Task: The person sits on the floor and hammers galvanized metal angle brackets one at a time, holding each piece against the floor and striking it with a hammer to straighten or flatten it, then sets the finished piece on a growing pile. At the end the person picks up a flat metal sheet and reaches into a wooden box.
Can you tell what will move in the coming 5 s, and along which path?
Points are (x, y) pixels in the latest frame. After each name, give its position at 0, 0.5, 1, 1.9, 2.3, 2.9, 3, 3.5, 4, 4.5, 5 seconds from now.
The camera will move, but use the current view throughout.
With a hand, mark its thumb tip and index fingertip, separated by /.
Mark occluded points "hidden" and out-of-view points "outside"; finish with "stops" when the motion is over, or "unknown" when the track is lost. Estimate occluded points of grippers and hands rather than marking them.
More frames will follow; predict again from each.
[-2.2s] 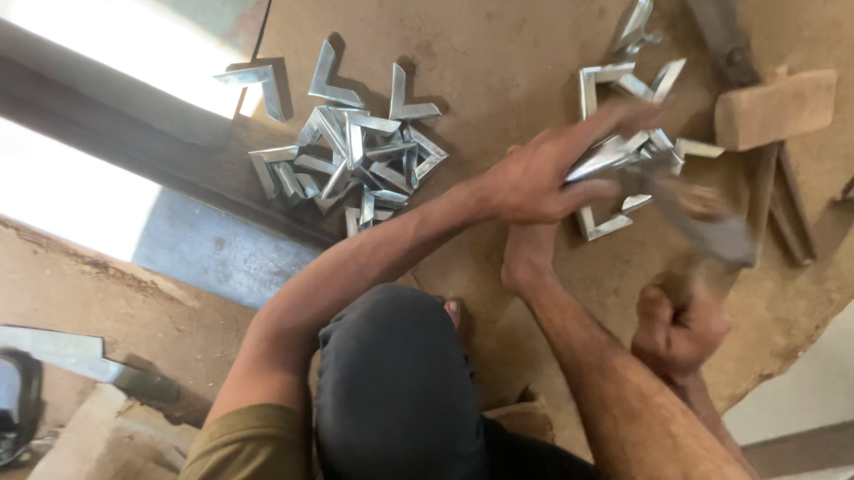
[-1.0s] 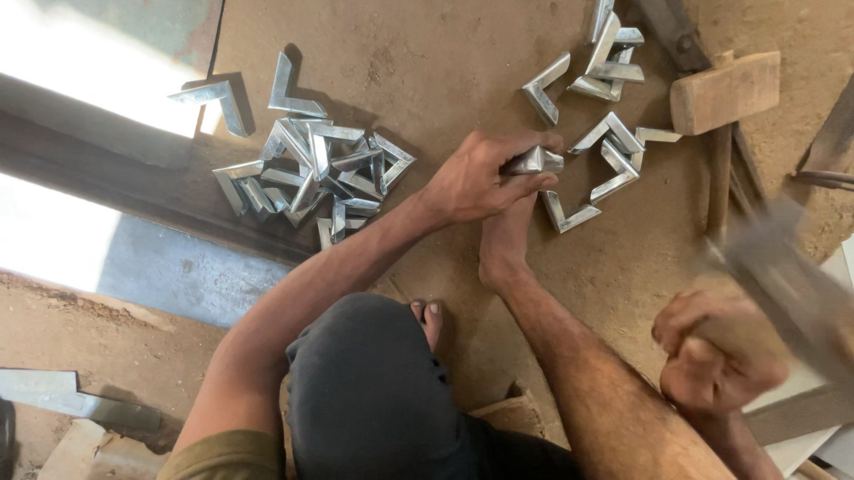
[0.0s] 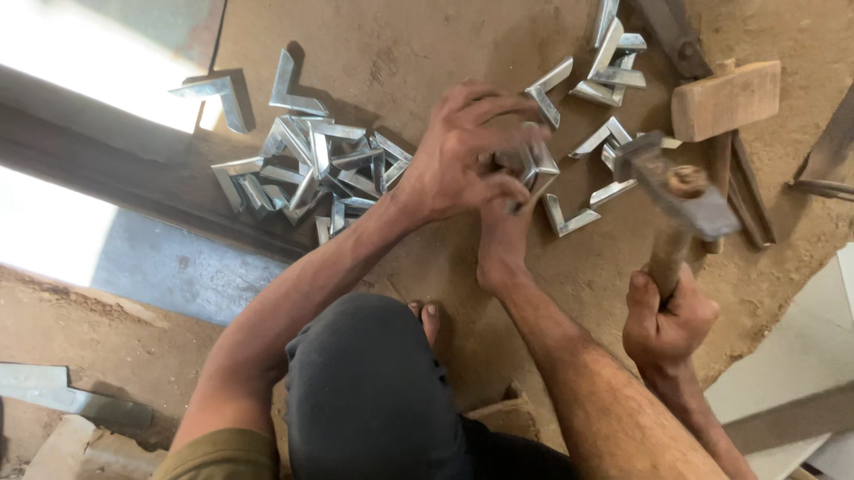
steel hammer with wooden handle: (678, 207) (636, 189) (729, 215) (717, 223) (628, 176) (655, 182) (702, 193) (606, 191) (579, 192) (756, 243) (702, 213)
galvanized angle bracket: (531, 160) (540, 166) (616, 137) (509, 66) stops
galvanized angle bracket: (286, 95) (286, 95) (286, 95) (538, 163) (538, 163) (528, 160) (535, 169) (534, 164) (531, 165) (543, 88) (535, 93)
galvanized angle bracket: (218, 92) (218, 92) (218, 92) (218, 92) (218, 92) (218, 92) (218, 92) (218, 92) (218, 92) (207, 51) (543, 148)
left hand: (531, 182)/(550, 123) (556, 189)/(570, 153) (571, 145)/(581, 52) (566, 188)/(572, 147) (556, 186)/(565, 145) (541, 190)/(558, 126) (544, 209)/(559, 146) (558, 183)/(567, 144) (546, 186)/(582, 129) (271, 76)/(231, 45) (536, 162)/(538, 123)
right hand: (633, 255)/(641, 269) (491, 186)/(516, 170) (482, 190)/(494, 152) (497, 182)/(513, 161) (502, 187)/(513, 171) (630, 256)/(633, 275) (645, 256)/(639, 269) (493, 183)/(516, 169) (589, 254)/(611, 252) (500, 194)/(488, 152) (506, 199)/(501, 165)

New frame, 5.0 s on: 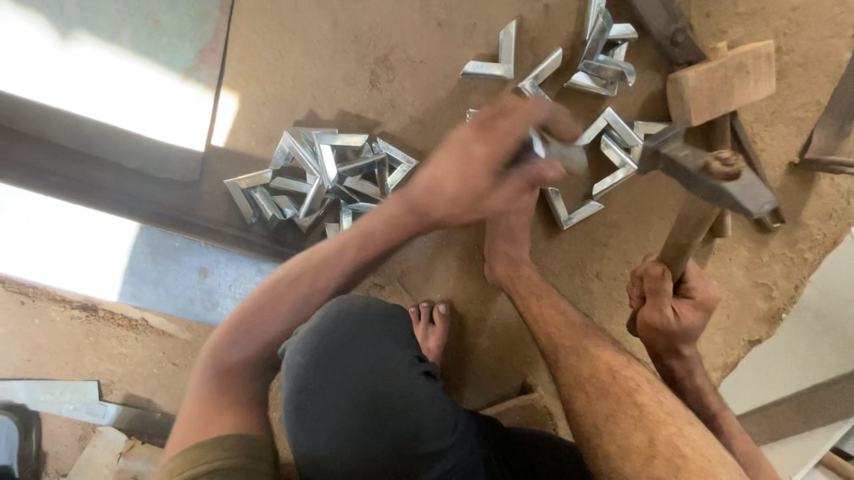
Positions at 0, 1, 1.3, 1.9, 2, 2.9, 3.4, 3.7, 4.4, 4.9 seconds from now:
steel hammer with wooden handle: (705, 197) (587, 183) (775, 196) (609, 176) (696, 176) (699, 207) (686, 251) (653, 274) (803, 371) (724, 188)
galvanized angle bracket: (528, 91) (492, 116) stops
galvanized angle bracket: (536, 144) (525, 154) (533, 178) (535, 156) (591, 145) (564, 103) (564, 103) (564, 103) (564, 103) hidden
galvanized angle bracket: (402, 163) (402, 163) (402, 163) (402, 163) (402, 163) (532, 150) (537, 155) (539, 154) (536, 158) (597, 139)
left hand: (532, 158)/(532, 119) (528, 168)/(551, 117) (544, 199)/(555, 159) (560, 177)/(581, 116) (589, 185)/(609, 81) (534, 159)/(563, 100) (544, 176)/(553, 126) (539, 173)/(551, 128) (565, 183)/(567, 156) (578, 165)/(588, 66)
right hand: (508, 197)/(501, 163) (606, 244)/(620, 249) (576, 199)/(590, 195) (479, 188)/(514, 157) (486, 198)/(507, 158) (651, 277)/(641, 299) (641, 276)/(651, 275) (624, 250)/(640, 255) (494, 183)/(515, 169) (497, 194)/(500, 156)

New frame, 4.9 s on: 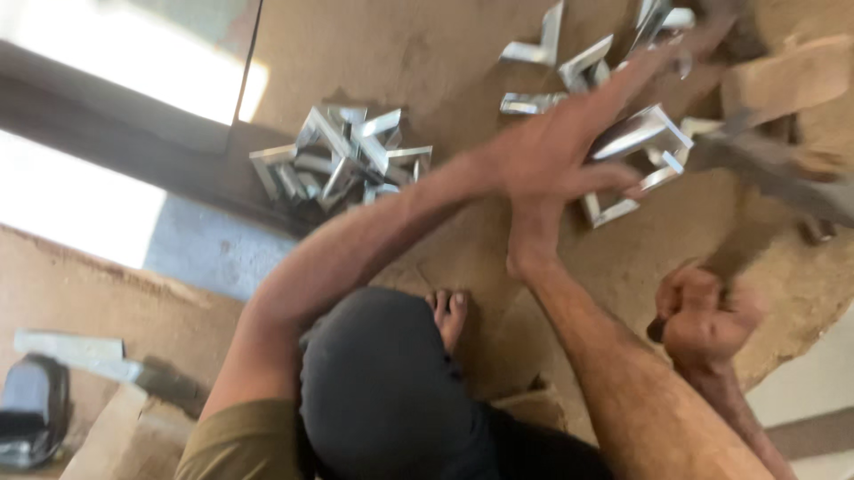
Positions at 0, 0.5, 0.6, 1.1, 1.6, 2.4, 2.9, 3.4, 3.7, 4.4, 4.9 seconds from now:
steel hammer with wooden handle: (774, 193) (758, 191) (759, 193) (751, 204) outside (720, 179) (699, 209) (786, 215) (754, 202) (739, 263) (644, 278)
galvanized angle bracket: (643, 132) (612, 72) (612, 72) (612, 72) (612, 72) (612, 72) (612, 72) hidden hidden hidden hidden
galvanized angle bracket: hidden hidden hidden (453, 98) (574, 143) (579, 141) (579, 146) (633, 83) (610, 51) stops
galvanized angle bracket: hidden hidden hidden hidden hidden hidden hidden hidden (447, 179) (574, 144) (574, 144)
left hand: (620, 158)/(642, 50) (386, 132)/(383, 99) (398, 133)/(389, 92) (457, 100)/(452, 72) (587, 170)/(597, 121) (565, 167)/(596, 111) (593, 170)/(605, 135) (484, 155)/(510, 115) (442, 173)/(450, 162) (588, 166)/(599, 119) (573, 165)/(596, 116)
right hand: (524, 184)/(531, 145) (696, 254)/(676, 276) (696, 271)/(673, 294) (695, 276)/(678, 296) (749, 315)/(720, 310) (686, 268)/(682, 281) (668, 266)/(679, 277) (526, 201)/(519, 139) (510, 185)/(536, 136) (533, 181)/(546, 176) (658, 255)/(675, 270)

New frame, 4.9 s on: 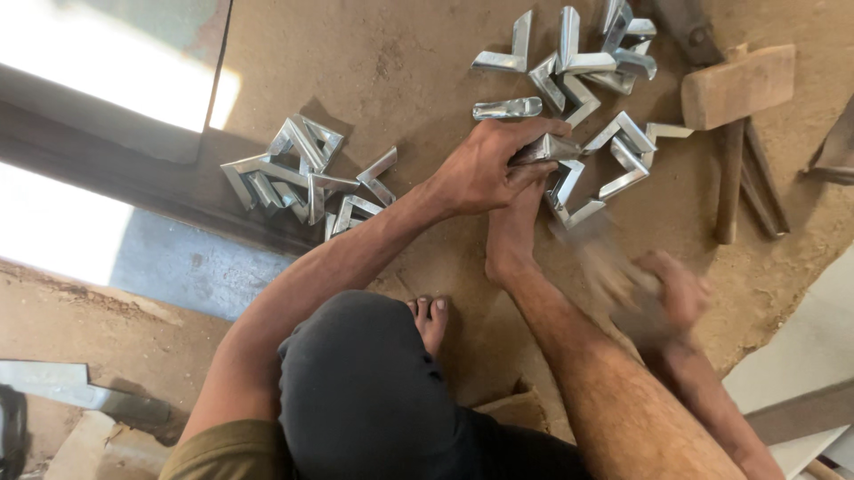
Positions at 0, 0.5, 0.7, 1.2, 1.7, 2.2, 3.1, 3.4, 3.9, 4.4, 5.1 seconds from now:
steel hammer with wooden handle: (617, 277) (792, 370) (606, 164) (745, 190) (723, 188) (798, 345) (693, 188) (776, 362) (697, 168) (711, 189) (786, 333)
galvanized angle bracket: (544, 149) (542, 155) (543, 152) (606, 112) (568, 48) stops
galvanized angle bracket: (375, 176) (375, 176) (375, 176) (409, 168) (455, 156) (544, 149) (539, 154) (552, 153) (580, 145) (671, 105) (647, 85)
galvanized angle bracket: hidden hidden hidden hidden hidden (294, 138) (294, 138) (294, 138) (294, 138) (298, 147) (548, 147)
left hand: (544, 170)/(563, 122) (570, 179)/(573, 150) (567, 173)/(578, 125) (543, 101)/(539, 25) (462, 155)/(452, 124) (560, 171)/(569, 124) (550, 192)/(572, 135) (570, 173)/(570, 145) (588, 178)/(613, 81) (327, 138)/(306, 123) (563, 170)/(577, 123)
right hand: (628, 255)/(646, 269) (506, 184)/(530, 168) (494, 174)/(518, 156) (671, 271)/(650, 297) (668, 270)/(647, 288) (707, 325)/(677, 317) (648, 243)/(661, 252) (495, 181)/(523, 161) (646, 246)/(636, 271) (661, 263)/(641, 287) (645, 279)/(645, 276)

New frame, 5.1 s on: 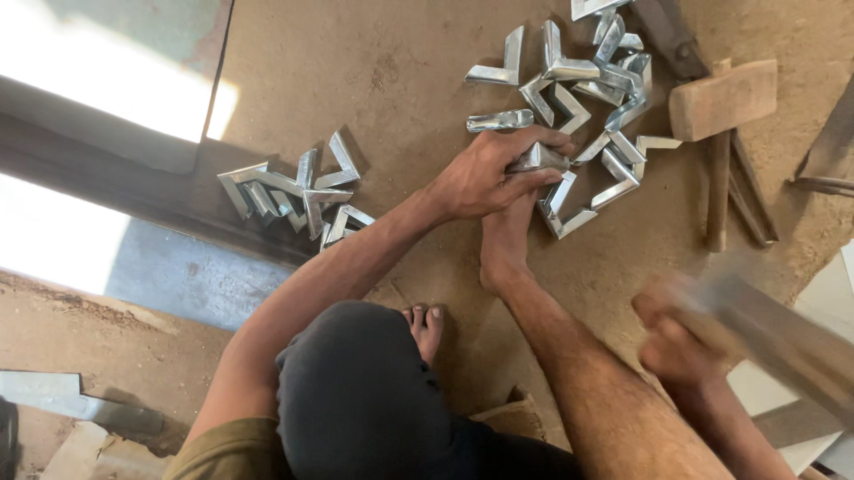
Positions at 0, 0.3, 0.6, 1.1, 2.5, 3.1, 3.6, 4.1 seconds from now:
steel hammer with wooden handle: (774, 340) (611, 243) (565, 201) (787, 368) (704, 199) (619, 184) (606, 170) (768, 369)
galvanized angle bracket: (540, 159) (538, 158) (535, 155) (534, 163) (574, 100) stops
galvanized angle bracket: (343, 165) (343, 165) (343, 165) (343, 165) (476, 134) (527, 158) (531, 154) (539, 161)
left hand: (555, 180)/(568, 135) (552, 181)/(572, 139) (551, 178)/(572, 128) (562, 177)/(564, 157) (501, 170)/(495, 130) (552, 178)/(553, 142) (549, 174)/(557, 130) (559, 177)/(564, 152)
right hand: (637, 287)/(636, 285) (606, 263)/(628, 268) (612, 258)/(631, 263) (699, 316)/(684, 304) (653, 271)/(639, 291) (627, 269)/(639, 273) (615, 246)/(632, 255) (658, 302)/(663, 294)

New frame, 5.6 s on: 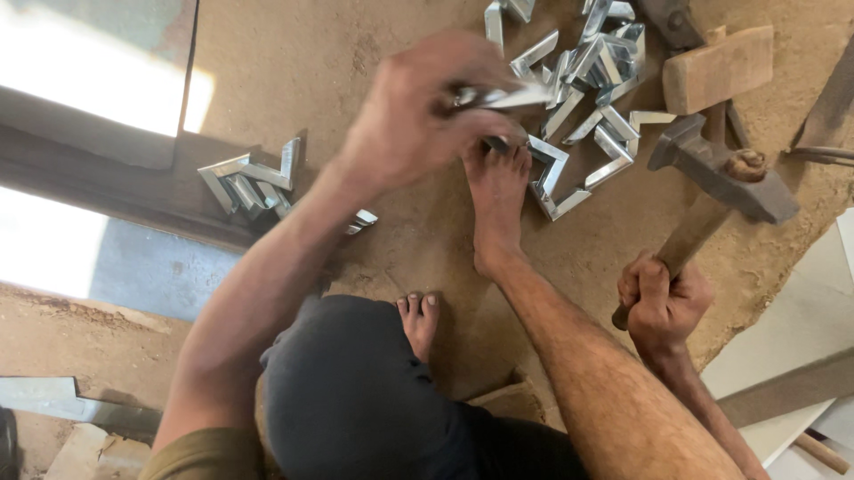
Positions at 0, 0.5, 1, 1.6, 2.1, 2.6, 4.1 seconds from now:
steel hammer with wooden handle: (718, 193) (795, 350) (583, 161) (775, 295) (612, 264) (700, 155) (692, 262)
galvanized angle bracket: (504, 97) (529, 136) (518, 135) (523, 149) (528, 137) (569, 124) hidden
galvanized angle bracket: (339, 208) (339, 208) (339, 208) (339, 208) (339, 208) hidden (522, 137)
left hand: (500, 122)/(494, 88) (547, 157)/(552, 119) (542, 158)/(553, 117) (553, 170)/(557, 143) (541, 162)/(558, 120) (569, 161)/(575, 62) (534, 155)/(534, 112)
right hand: (653, 260)/(638, 284) (670, 293)/(663, 297) (601, 233)/(620, 246) (509, 163)/(530, 150) (543, 194)/(564, 204) (641, 239)/(625, 261) (633, 253)/(641, 248)

